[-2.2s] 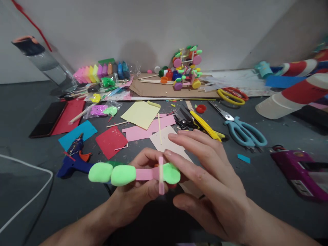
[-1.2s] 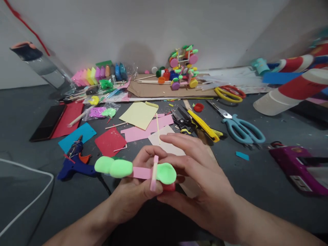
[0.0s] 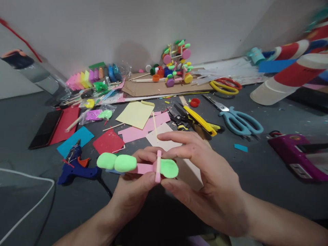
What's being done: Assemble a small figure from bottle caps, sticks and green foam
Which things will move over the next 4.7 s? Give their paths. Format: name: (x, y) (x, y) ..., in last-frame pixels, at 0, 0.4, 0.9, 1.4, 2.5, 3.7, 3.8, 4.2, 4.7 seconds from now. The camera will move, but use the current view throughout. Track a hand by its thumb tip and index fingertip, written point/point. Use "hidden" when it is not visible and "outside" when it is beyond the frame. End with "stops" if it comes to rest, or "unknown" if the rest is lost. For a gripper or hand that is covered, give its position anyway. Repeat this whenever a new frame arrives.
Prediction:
toy scooter of bottle caps, pink sticks and green foam: (143, 169) (142, 169) (142, 173) (143, 178) (146, 173) (145, 167) (145, 167) (146, 167) (142, 156)
left hand: (162, 171)/(156, 162) (162, 173)/(157, 163) (162, 178)/(159, 168) (161, 179)/(163, 169) (164, 175)/(161, 166) (161, 175)/(163, 168) (161, 176)/(163, 167) (162, 174)/(164, 167) (153, 155)/(157, 149)
right hand: (162, 179)/(163, 160) (162, 184)/(163, 158) (177, 156)/(174, 165) (176, 155)/(176, 165) (185, 159)/(175, 155) (184, 174)/(171, 180) (186, 172)/(173, 180) (171, 184)/(166, 181) (153, 181)/(161, 144)

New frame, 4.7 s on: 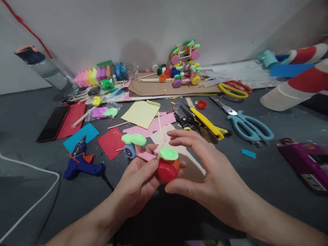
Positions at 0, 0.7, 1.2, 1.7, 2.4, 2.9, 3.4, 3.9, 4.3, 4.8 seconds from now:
toy scooter of bottle caps, pink sticks and green foam: (149, 156) (144, 157) (163, 185) (178, 217) (176, 199) (181, 202) (181, 202) (186, 204) (185, 205) (186, 207)
left hand: (161, 156)/(164, 150) (163, 161)/(159, 152) (160, 154)/(185, 159) (180, 194)/(192, 209) (174, 178)/(174, 149) (179, 181)/(179, 150) (179, 182)/(178, 152) (181, 183)/(181, 154) stops
right hand: (159, 182)/(168, 145) (162, 169)/(163, 150) (187, 177)/(176, 158) (199, 203)/(175, 181) (182, 198)/(177, 147) (177, 196)/(181, 181) (186, 199)/(185, 180) (183, 166)/(185, 171) (181, 172)/(180, 171) (182, 174)/(181, 177)

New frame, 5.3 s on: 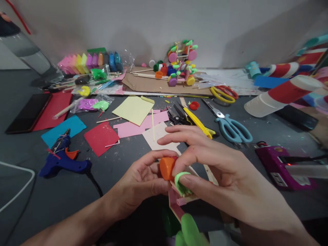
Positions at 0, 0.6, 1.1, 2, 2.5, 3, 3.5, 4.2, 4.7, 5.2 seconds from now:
toy scooter of bottle caps, pink sticks and green foam: (177, 206) (168, 182) (161, 179) (159, 176) (159, 176) (159, 182) (162, 189) (163, 192) (163, 193) (159, 183)
left hand: (174, 185)/(175, 154) (161, 163)/(161, 141) (156, 154)/(158, 138) (159, 154)/(156, 140) (158, 153)/(156, 138) (157, 154)/(161, 142) (161, 158)/(167, 145) (161, 160)/(169, 148) (161, 160)/(169, 149) (159, 155)/(163, 144)
right hand: (175, 174)/(176, 181) (171, 164)/(177, 158) (169, 158)/(170, 161) (172, 153)/(169, 158) (173, 155)/(167, 158) (179, 152)/(170, 153) (175, 154)/(162, 152) (174, 160)/(158, 157) (174, 158)/(156, 158) (162, 165)/(165, 148)

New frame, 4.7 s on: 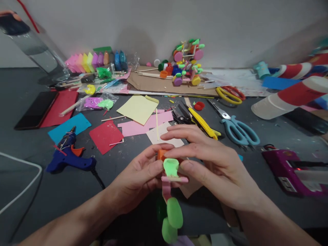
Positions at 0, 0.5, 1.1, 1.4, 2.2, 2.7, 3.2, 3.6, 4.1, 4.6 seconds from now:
toy scooter of bottle caps, pink sticks and green foam: (168, 193) (164, 184) (161, 164) (160, 162) (161, 160) (160, 162) (161, 163) (161, 163) (163, 161) (162, 160)
left hand: (166, 160)/(175, 149) (164, 155)/(168, 144) (155, 142)/(155, 131) (152, 144)/(158, 135) (159, 151)/(163, 137) (162, 152)/(168, 139) (153, 147)/(158, 137) (155, 149)/(154, 148) (172, 174)/(160, 169) (164, 164)/(161, 164)
right hand: (181, 158)/(163, 158) (168, 165)/(171, 148) (167, 154)/(168, 155) (168, 149)/(168, 150) (172, 155)/(168, 142) (171, 149)/(164, 141) (173, 149)/(167, 142) (180, 131)/(181, 124) unknown

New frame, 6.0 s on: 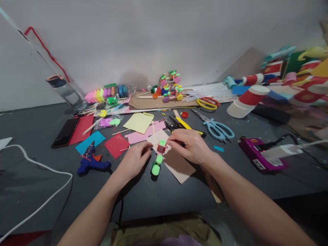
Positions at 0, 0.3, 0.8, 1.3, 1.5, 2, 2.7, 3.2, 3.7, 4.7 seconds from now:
toy scooter of bottle caps, pink sticks and green foam: (159, 158) (159, 158) (159, 158) (159, 158) (159, 158) (158, 157) (155, 154) (143, 138) (143, 138) (139, 140)
left hand: (151, 151)/(154, 148) (152, 153)/(156, 153) (151, 150)/(155, 148) (154, 153)/(157, 154) (156, 153)/(159, 154) (157, 151)/(157, 149) (151, 153)/(154, 149) (141, 136)/(141, 133) (149, 142)/(146, 133) (146, 138)/(145, 133)
right hand: (165, 144)/(165, 139) (163, 159)/(161, 158) (167, 144)/(167, 147) (167, 138)/(170, 137) (166, 146)/(166, 140) (162, 150)/(162, 142) (154, 137)/(152, 135) (161, 139)/(157, 129) (151, 140)/(152, 138) (153, 141)/(152, 133)

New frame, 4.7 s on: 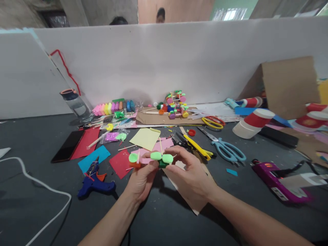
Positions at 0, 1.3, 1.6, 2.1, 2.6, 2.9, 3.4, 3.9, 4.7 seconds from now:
left hand: (159, 160)/(156, 153) (163, 163)/(159, 157) (160, 161)/(157, 157) (162, 161)/(158, 156) (163, 163)/(158, 157) (162, 161)/(159, 156) (162, 160)/(161, 157) (163, 160)/(162, 156) (162, 165)/(158, 158)
right hand: (165, 163)/(163, 154) (168, 164)/(166, 158) (169, 163)/(166, 158) (169, 164)/(165, 159) (169, 165)/(166, 158) (171, 167)/(167, 157) (173, 171)/(167, 164) (172, 171)/(165, 165) (169, 168)/(166, 160)

